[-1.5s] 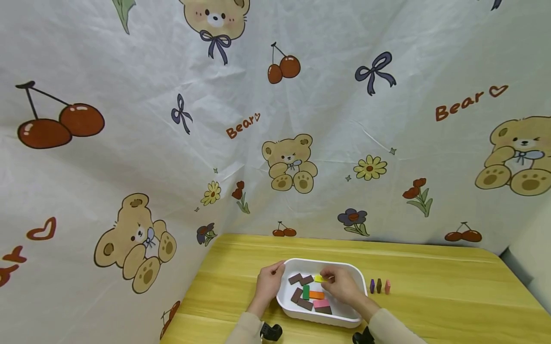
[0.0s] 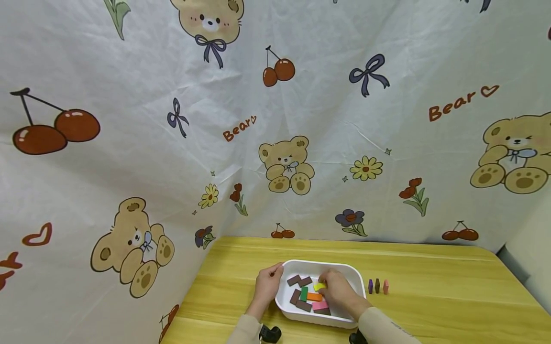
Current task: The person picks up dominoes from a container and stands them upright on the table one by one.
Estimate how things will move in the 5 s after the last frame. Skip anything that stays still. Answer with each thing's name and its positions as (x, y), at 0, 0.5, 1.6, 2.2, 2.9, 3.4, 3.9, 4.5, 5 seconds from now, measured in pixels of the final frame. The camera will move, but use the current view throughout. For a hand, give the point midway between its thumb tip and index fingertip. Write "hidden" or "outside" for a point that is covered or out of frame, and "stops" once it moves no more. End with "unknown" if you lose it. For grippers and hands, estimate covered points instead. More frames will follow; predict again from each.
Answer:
yellow domino: (319, 286) (317, 285) (314, 280) (318, 278) (328, 276) (345, 281) (360, 280) (380, 278) (394, 277)
right hand: (323, 290) (322, 289) (318, 285) (320, 281) (332, 283) (348, 289) (363, 286) (383, 281) (397, 281)

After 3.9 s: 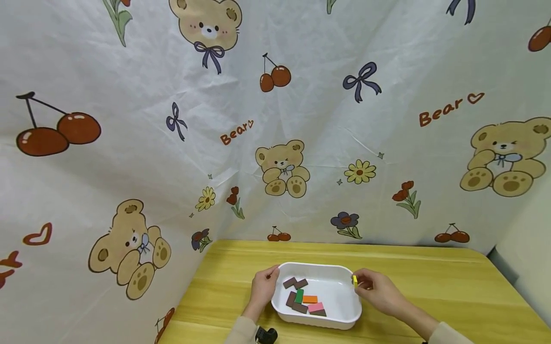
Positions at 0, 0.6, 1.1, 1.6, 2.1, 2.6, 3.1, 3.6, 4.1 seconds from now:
yellow domino: (355, 281) (374, 278) (388, 278) (386, 285) stops
right hand: (358, 287) (377, 282) (391, 282) (392, 288) (390, 289) (391, 290) (391, 281) (366, 277) (342, 282)

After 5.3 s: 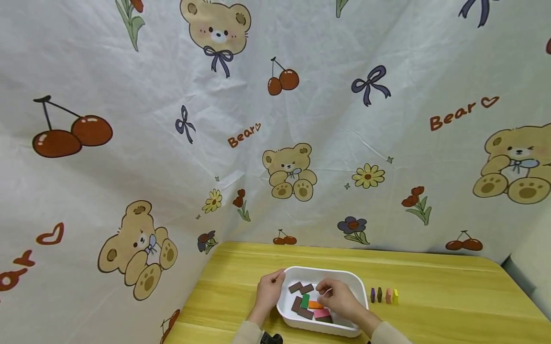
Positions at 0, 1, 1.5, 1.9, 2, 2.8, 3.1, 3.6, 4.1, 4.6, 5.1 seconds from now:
orange domino: (315, 305) (316, 302) (315, 301) (315, 302) (315, 302) (320, 289) (323, 287) (331, 286) (353, 284) (366, 285) (382, 284)
right hand: (322, 299) (321, 303) (319, 304) (317, 305) (317, 305) (322, 293) (325, 291) (332, 291) (355, 287) (368, 289) (384, 287)

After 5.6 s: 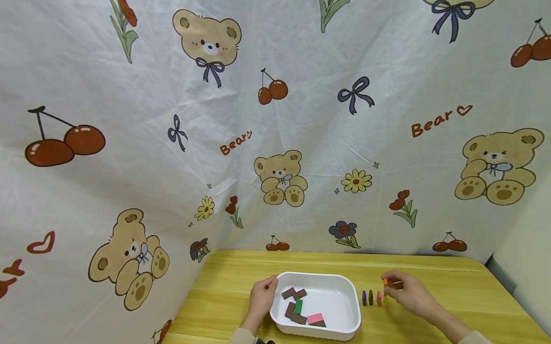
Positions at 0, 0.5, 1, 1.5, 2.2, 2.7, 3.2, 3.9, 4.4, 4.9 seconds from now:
orange domino: (386, 285) (396, 286) (394, 291) (392, 297) stops
right hand: (388, 286) (398, 285) (396, 292) (394, 298) (396, 297) (391, 287) (369, 289) (335, 294) (320, 303) (317, 312)

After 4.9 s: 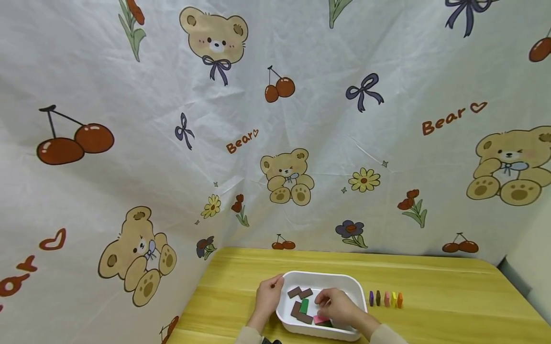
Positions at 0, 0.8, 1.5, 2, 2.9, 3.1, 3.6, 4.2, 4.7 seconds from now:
pink domino: (320, 318) (320, 313) (318, 312) (319, 311) (320, 306) (320, 303) (324, 297) (340, 292) (355, 287)
right hand: (323, 312) (325, 310) (323, 314) (324, 317) (322, 308) (321, 306) (327, 304) (342, 299) (357, 293)

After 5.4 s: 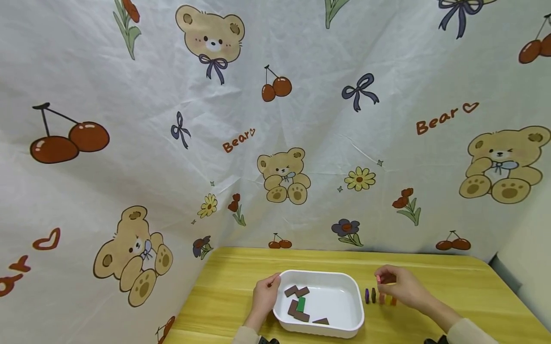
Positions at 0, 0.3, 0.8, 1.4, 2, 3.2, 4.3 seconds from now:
pink domino: (379, 279) (392, 278) (403, 284) (403, 296) (403, 297) hidden (402, 299)
right hand: (381, 284) (394, 282) (404, 286) (405, 298) (405, 299) (371, 280) (319, 309)

